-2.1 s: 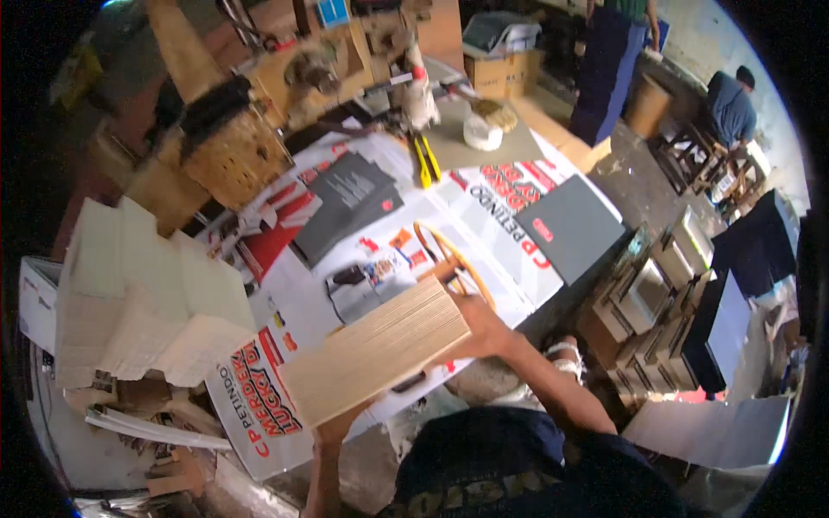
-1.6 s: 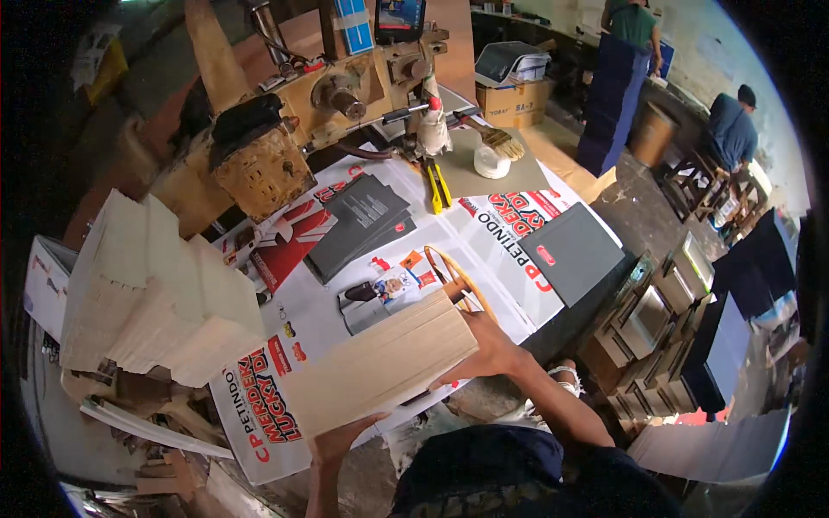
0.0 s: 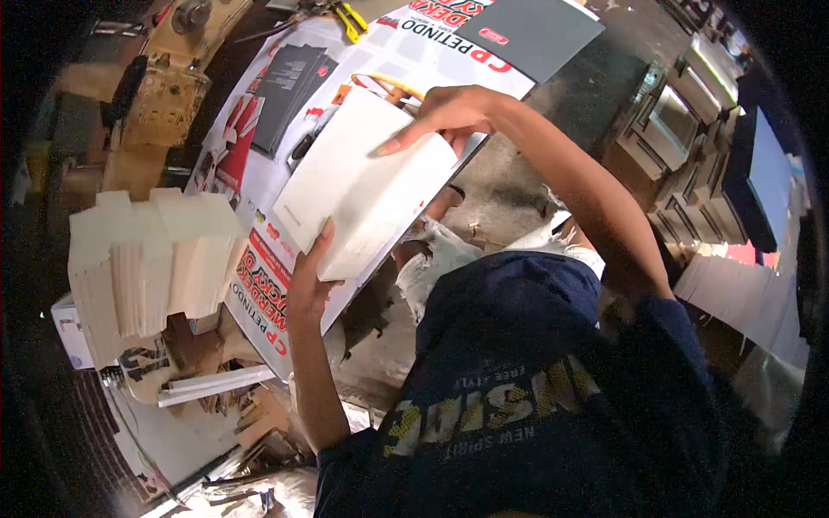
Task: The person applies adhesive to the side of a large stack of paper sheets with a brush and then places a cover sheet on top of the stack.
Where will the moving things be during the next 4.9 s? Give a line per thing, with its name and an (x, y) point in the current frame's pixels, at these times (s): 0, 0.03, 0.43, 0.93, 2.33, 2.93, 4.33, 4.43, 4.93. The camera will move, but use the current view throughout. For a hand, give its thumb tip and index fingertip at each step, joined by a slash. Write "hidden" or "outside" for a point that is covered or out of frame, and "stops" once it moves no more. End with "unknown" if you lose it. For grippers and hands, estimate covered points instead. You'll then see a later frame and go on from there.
thick stack of white paper sheets: (365, 185) (365, 187) (399, 213) (419, 245) (338, 180) (310, 196) (326, 199) (324, 203) (334, 192)
left hand: (325, 231)/(330, 232) (327, 241)/(327, 240) (406, 295)/(417, 269) (393, 281)/(381, 266) (329, 239)/(237, 208) (342, 245)/(268, 229) (349, 246)/(309, 231) (345, 245)/(310, 232) (358, 249)/(309, 230)
right hand: (392, 153)/(417, 152) (394, 156)/(420, 153) (452, 239)/(469, 210) (478, 468)/(411, 405) (403, 213)/(391, 185) (344, 205)/(336, 119) (370, 221)/(369, 143) (370, 217)/(370, 141) (391, 221)/(374, 135)

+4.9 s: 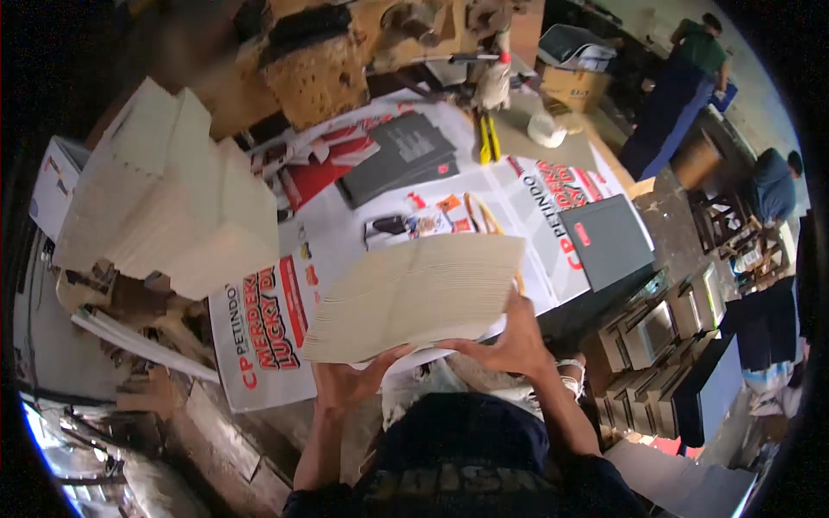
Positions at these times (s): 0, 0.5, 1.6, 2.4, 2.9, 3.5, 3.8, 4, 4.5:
thick stack of white paper sheets: (414, 295) (415, 301) (431, 303) (422, 296) (433, 295) (416, 290) (412, 297) (422, 301) (432, 309)
left hand: (404, 353)/(373, 313) (398, 350)/(370, 292) (426, 386)/(361, 245) (394, 347)/(398, 253) (381, 344)/(347, 265) (397, 343)/(369, 303) (400, 351)/(378, 313) (403, 352)/(380, 321) (403, 346)/(387, 320)
right hand: (450, 348)/(474, 271) (448, 353)/(462, 291) (462, 348)/(459, 297) (436, 354)/(457, 285) (483, 350)/(499, 278) (469, 327)/(483, 249) (470, 326)/(488, 245) (474, 327)/(486, 250) (484, 330)/(493, 263)

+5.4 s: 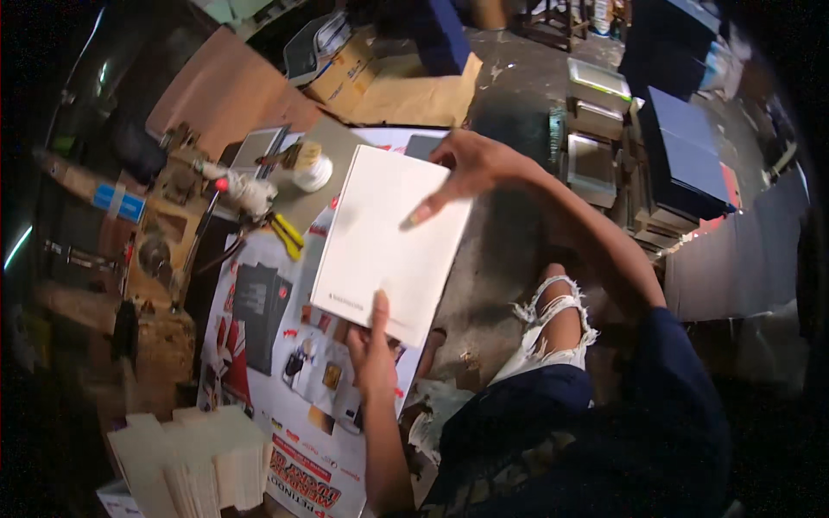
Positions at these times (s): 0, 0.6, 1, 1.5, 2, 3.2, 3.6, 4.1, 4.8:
thick stack of white paper sheets: (392, 242) (422, 184) (425, 181) (426, 181) (429, 191) (433, 188) (433, 189) (438, 187) (438, 195)
left hand: (381, 299)/(374, 294) (404, 219)/(406, 231) (411, 215)/(410, 239) (412, 216)/(409, 240) (418, 225)/(417, 254) (467, 186)/(434, 145) (460, 184)/(441, 143) (474, 177)/(444, 142) (349, 184)/(322, 185)
right hand: (425, 218)/(436, 187) (444, 152)/(461, 143) (445, 148)/(458, 141) (446, 152)/(462, 144) (446, 157)/(463, 148) (467, 154)/(484, 141) (467, 149)/(488, 149) (478, 235)/(487, 230) (441, 100)/(460, 86)

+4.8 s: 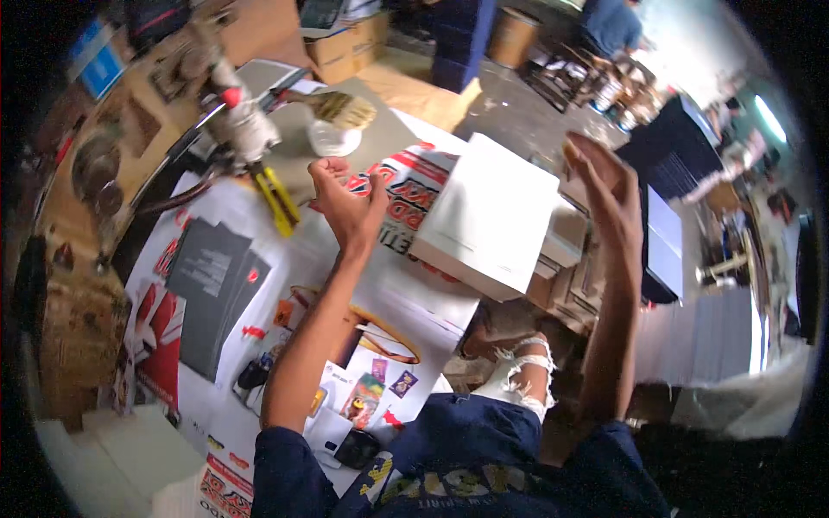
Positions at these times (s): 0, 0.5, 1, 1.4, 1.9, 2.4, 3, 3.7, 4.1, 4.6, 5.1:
wide wooden-handled paintbrush: (323, 104) (334, 106) (324, 70) (341, 75) (379, 98) (386, 69) (406, 89) (536, 102) (557, 123) (616, 217) (541, 300)
left hand: (377, 170)/(344, 158) (359, 150)/(296, 124) (356, 149)/(291, 123) (351, 148)/(290, 124) (353, 147)/(293, 126) (353, 150)/(294, 127) (344, 150)/(286, 126) unknown
right hand: (566, 147)/(565, 136) (300, 99)/(314, 88) (312, 59)/(326, 55) (343, 71)/(348, 67) (384, 98)/(383, 89) (387, 58)/(396, 66) (402, 77)/(418, 91) (570, 85)/(556, 86) (594, 114)/(577, 103) (636, 233)/(626, 213) (562, 304)/(555, 298)

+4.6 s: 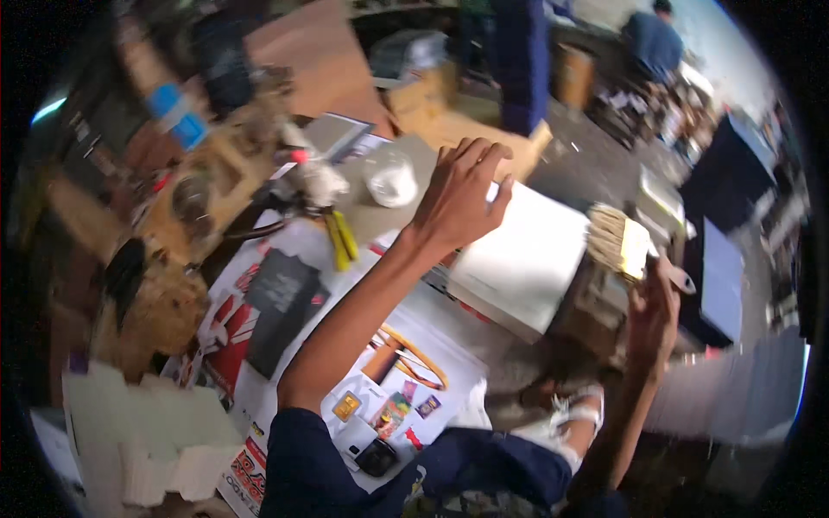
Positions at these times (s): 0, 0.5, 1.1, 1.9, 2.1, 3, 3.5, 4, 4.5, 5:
wide wooden-handled paintbrush: (639, 254) (576, 342) (568, 348) (565, 316) (581, 317) (592, 268) (589, 309) (610, 296) (592, 290) (581, 319)
left hand: (501, 180)/(500, 159) (548, 248)/(562, 231) (543, 249)/(556, 231) stops
right hand: (658, 268)/(651, 248) (591, 347)/(586, 341) (576, 350)/(576, 347) (575, 317)/(573, 315) (589, 315)/(587, 315) (602, 265)/(593, 266) (588, 303)/(594, 293) (598, 295)/(605, 291) (586, 293)/(587, 296) (582, 303)/(580, 306)

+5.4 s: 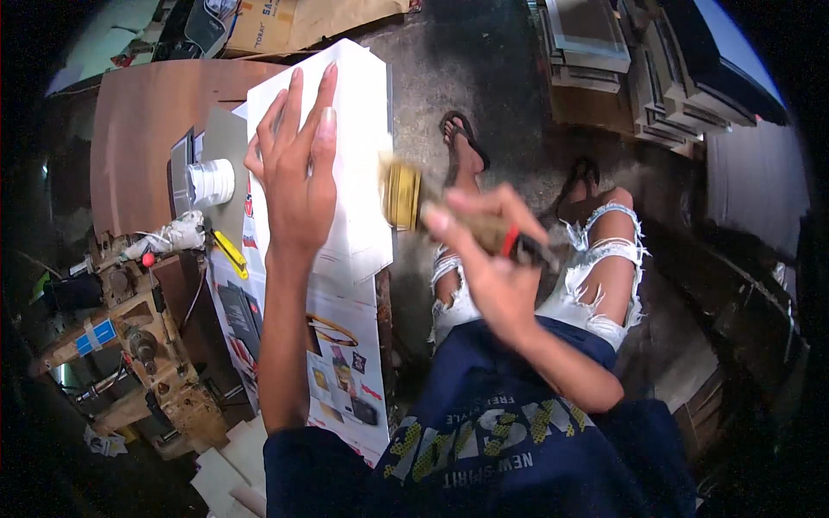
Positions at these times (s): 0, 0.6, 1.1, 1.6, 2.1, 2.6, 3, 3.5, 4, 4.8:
wide wooden-handled paintbrush: (453, 218) (439, 302) (422, 309) (439, 343) (479, 151) (464, 95) (440, 263) (500, 234) outside outside
left hand: (327, 124)/(335, 75) (321, 123)/(329, 75) (319, 124)/(325, 75) (316, 125)/(316, 76) (317, 128)/(315, 78) (318, 130)/(318, 82) (316, 130)/(316, 83) (315, 129)/(317, 84) (322, 133)/(324, 84) (329, 123)/(331, 78)
right hand: (437, 215)/(447, 208) (435, 304)/(438, 292) (430, 326)/(418, 300) (452, 365)/(427, 329) (464, 206)/(456, 159) (436, 112)/(440, 81) (450, 294)/(435, 238) (491, 236)/(486, 207) outside outside

